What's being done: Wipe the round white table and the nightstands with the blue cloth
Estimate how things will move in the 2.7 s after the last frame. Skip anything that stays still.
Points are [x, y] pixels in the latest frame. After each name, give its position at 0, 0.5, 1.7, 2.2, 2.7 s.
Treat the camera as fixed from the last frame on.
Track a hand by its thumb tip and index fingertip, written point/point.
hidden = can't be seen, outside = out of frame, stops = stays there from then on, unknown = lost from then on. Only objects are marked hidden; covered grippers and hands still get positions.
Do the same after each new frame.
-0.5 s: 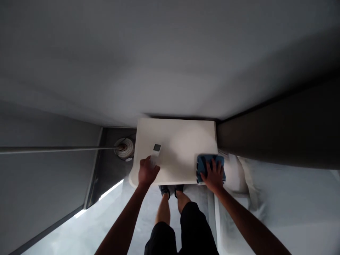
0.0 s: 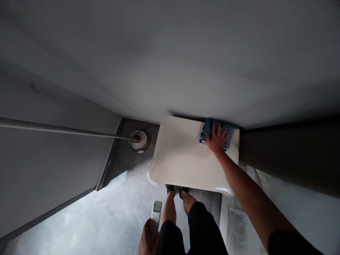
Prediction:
blue cloth: [217, 134] [172, 127] [222, 153] [169, 151] [229, 170]
white remote control: [156, 217] [161, 222] [165, 228] [163, 235] [170, 231]
left hand: [159, 230]/[155, 217] [165, 238]/[163, 221] [166, 243]/[164, 224] [164, 250]/[162, 231] [168, 246]/[165, 227]
right hand: [206, 133]/[213, 125] [163, 131]/[169, 119] [214, 155]/[219, 147] [158, 157]/[163, 144] [220, 172]/[225, 163]

